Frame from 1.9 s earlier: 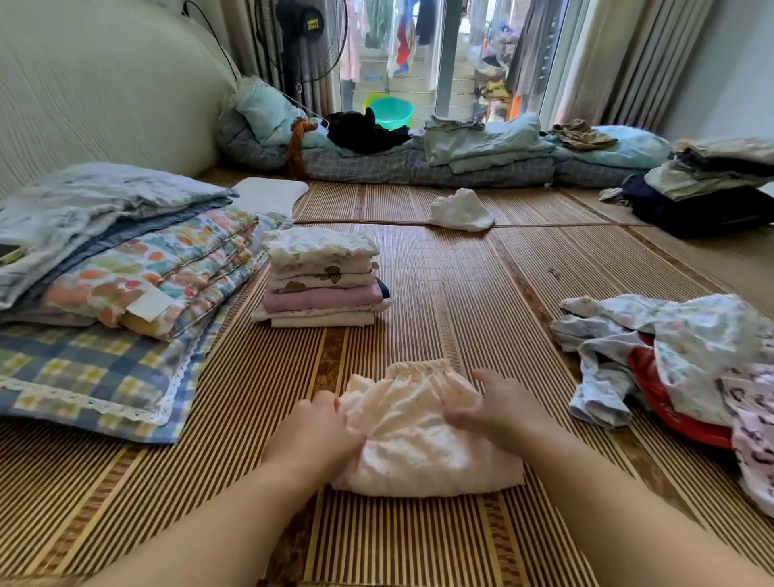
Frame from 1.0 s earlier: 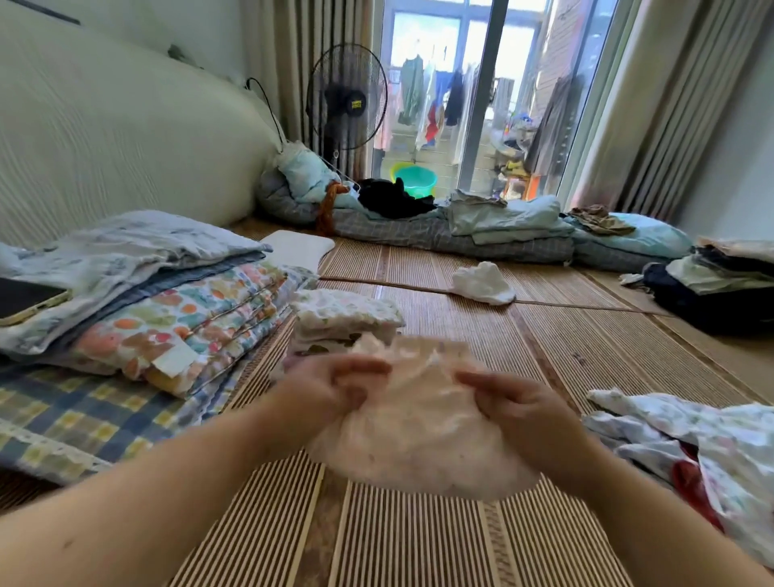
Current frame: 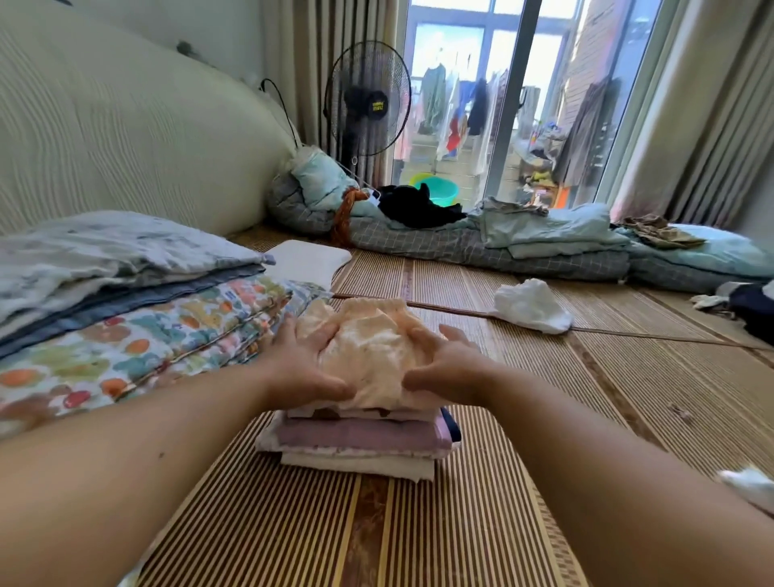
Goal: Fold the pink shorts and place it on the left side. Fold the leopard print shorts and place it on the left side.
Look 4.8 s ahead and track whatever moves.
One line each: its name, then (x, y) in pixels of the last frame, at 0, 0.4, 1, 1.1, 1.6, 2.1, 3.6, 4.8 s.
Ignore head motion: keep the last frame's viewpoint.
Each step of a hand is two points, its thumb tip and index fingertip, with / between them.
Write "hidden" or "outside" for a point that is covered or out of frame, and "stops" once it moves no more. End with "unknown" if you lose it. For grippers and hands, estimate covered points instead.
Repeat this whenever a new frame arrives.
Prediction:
pale peach-pink shorts: (366, 353) (358, 333) stops
left hand: (356, 393)/(339, 315) (555, 501)/(537, 373) outside outside outside unknown
right hand: (404, 382)/(405, 320) (581, 517)/(588, 390) outside outside outside unknown

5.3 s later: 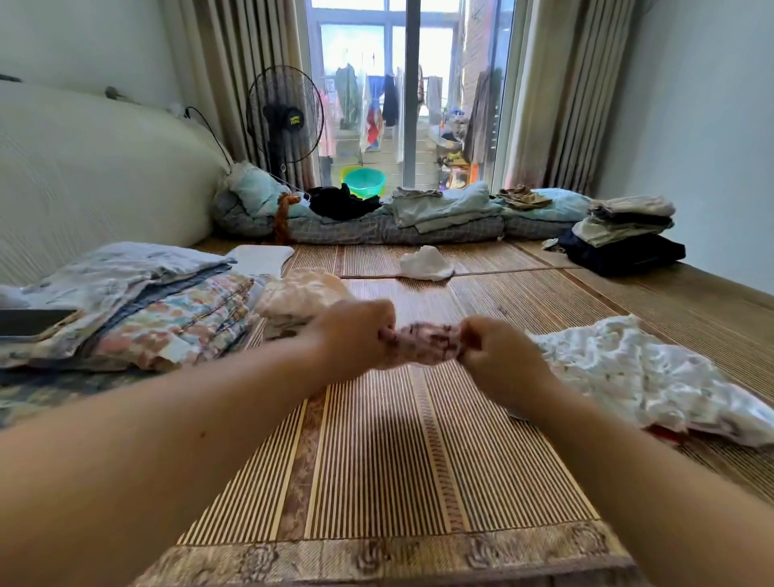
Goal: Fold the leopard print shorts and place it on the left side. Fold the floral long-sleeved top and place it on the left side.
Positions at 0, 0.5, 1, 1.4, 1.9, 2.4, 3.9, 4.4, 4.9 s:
pink leopard print shorts: (423, 344) (416, 487) (415, 452) (340, 413) (278, 389) (265, 390) stops
white floral long-sleeved top: (641, 375) (641, 375) (641, 375) (641, 375) (641, 375) (641, 375) (467, 388) (460, 380) (441, 340)
left hand: (393, 331)/(385, 334) (379, 498)/(381, 497) (434, 483)/(427, 425) (350, 446)/(342, 399) (289, 411)/(286, 375) (532, 437)/(530, 385) (560, 237)/(521, 234) (414, 165)/(418, 178) (327, 151)/(328, 151)
right hand: (456, 345)/(451, 353) (459, 479)/(452, 485) (424, 472)/(415, 441) (343, 429)/(345, 395) (280, 397)/(289, 372) (545, 400)/(563, 374) (477, 174)/(486, 204) (572, 289)/(551, 278) (639, 140)/(603, 144)

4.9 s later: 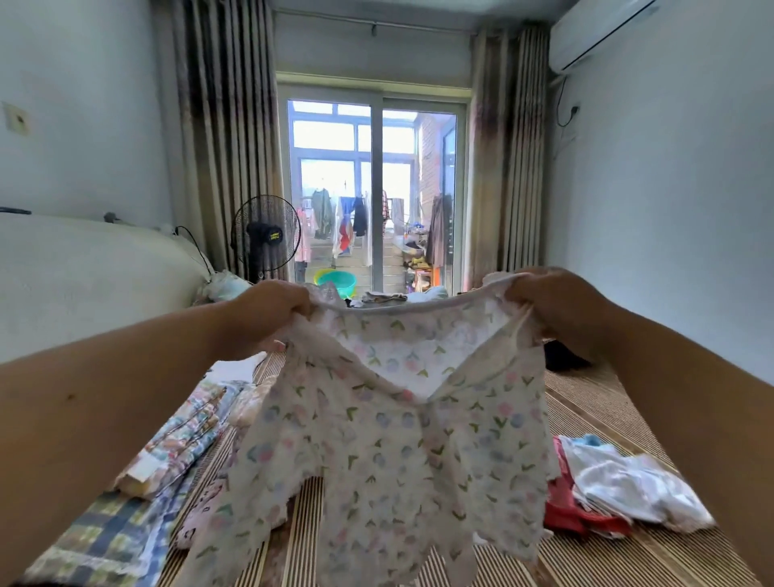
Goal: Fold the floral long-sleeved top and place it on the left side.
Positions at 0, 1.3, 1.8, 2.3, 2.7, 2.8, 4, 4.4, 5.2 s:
white floral long-sleeved top: (405, 442) (431, 494) (420, 573) outside outside outside outside outside outside
left hand: (306, 305)/(308, 308) (383, 361)/(374, 337) (381, 392)/(364, 399) (376, 470)/(368, 463) (331, 534)/(324, 499) (320, 552)/(304, 518) (358, 446)/(365, 436) (396, 456)/(405, 447) (393, 470)/(399, 462)
right hand: (508, 300)/(489, 300) (509, 340)/(514, 334) (454, 386)/(472, 399) (438, 448)/(451, 454) (544, 522)/(559, 520) (569, 531)/(594, 532) (483, 446)/(489, 442) (468, 494)/(458, 488) (457, 461)/(459, 445)

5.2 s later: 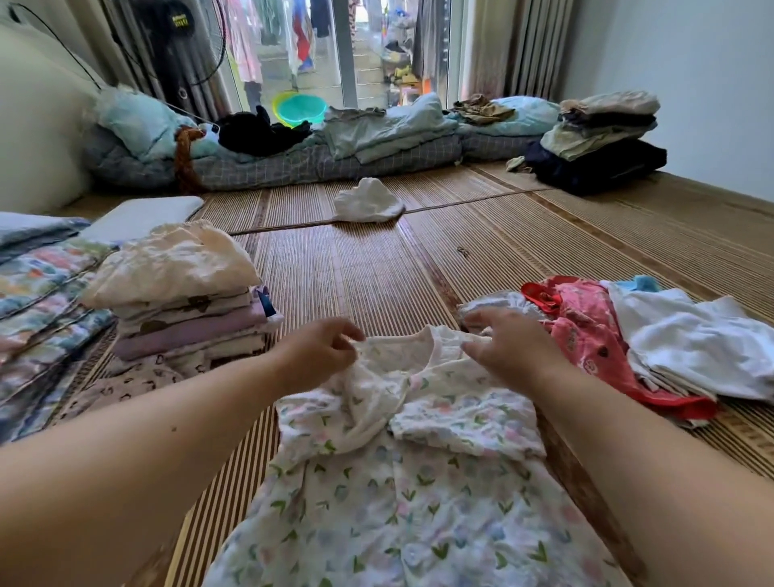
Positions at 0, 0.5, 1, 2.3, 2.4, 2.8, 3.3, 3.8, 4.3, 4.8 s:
white floral long-sleeved top: (411, 472) (388, 469) (418, 459) (407, 436) (401, 426) (380, 434) (395, 432) (409, 469) (415, 448) (418, 467)
left hand: (356, 356)/(364, 345) (336, 343)/(344, 333) (335, 379)/(320, 368) outside/(261, 535) outside/(258, 554) outside outside/(288, 586) outside (328, 468)/(322, 476) (351, 530)/(341, 426)
right hand: (457, 339)/(460, 312) (381, 373)/(385, 370) (464, 354)/(466, 331) outside/(452, 560) (423, 576)/(444, 526) (411, 445)/(417, 410) outside outside (444, 420)/(459, 410) (398, 512)/(425, 440)

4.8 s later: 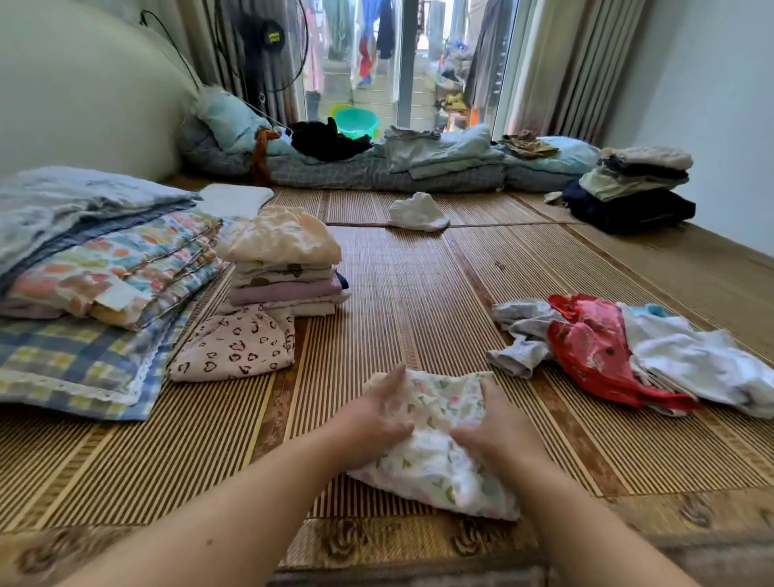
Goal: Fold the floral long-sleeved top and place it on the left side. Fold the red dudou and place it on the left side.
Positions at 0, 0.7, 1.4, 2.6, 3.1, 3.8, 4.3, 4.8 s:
white floral long-sleeved top: (435, 442) (272, 329) (278, 382) (250, 357) stops
red patterned dudou: (599, 349) (599, 349) (599, 349) (583, 337) (595, 318) (432, 311) (465, 320) (509, 206)
left hand: (415, 425)/(410, 362) (212, 316)/(226, 277) (245, 381)/(245, 345) (594, 386)/(602, 341) (587, 262)/(603, 263) (384, 105)/(395, 103) (374, 181)/(362, 181) (400, 77)/(396, 75)
right hand: (445, 425)/(467, 385) (292, 307)/(294, 275) (258, 361)/(288, 359) (632, 375)/(624, 365) (705, 290)/(695, 288) (738, 215)/(728, 221) (734, 166)/(713, 162) (712, 89)/(708, 68)

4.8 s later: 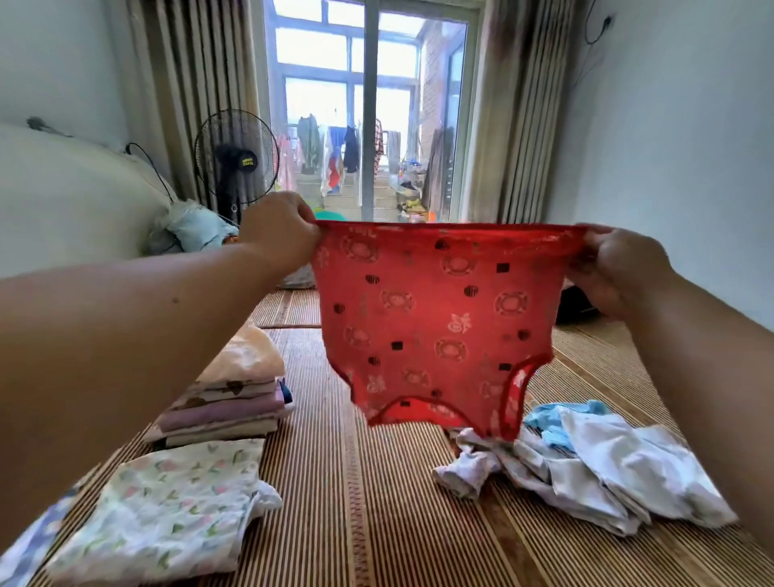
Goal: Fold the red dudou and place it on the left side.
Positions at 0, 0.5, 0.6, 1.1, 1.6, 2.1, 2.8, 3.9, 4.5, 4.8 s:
red patterned dudou: (438, 321) (435, 521) outside outside (401, 574) (397, 579) outside outside outside (237, 560)
left hand: (320, 228)/(317, 226) (293, 541)/(273, 536) outside outside (322, 513)/(326, 475) outside (416, 507)/(431, 550) (362, 559)/(388, 533) (302, 460)/(301, 442) outside/(208, 565)
right hand: (574, 237)/(564, 223) (604, 497)/(584, 487) outside outside (500, 492)/(494, 471) outside (428, 488)/(422, 516) (476, 495)/(448, 487) (269, 490)/(300, 500) (253, 403)/(258, 432)

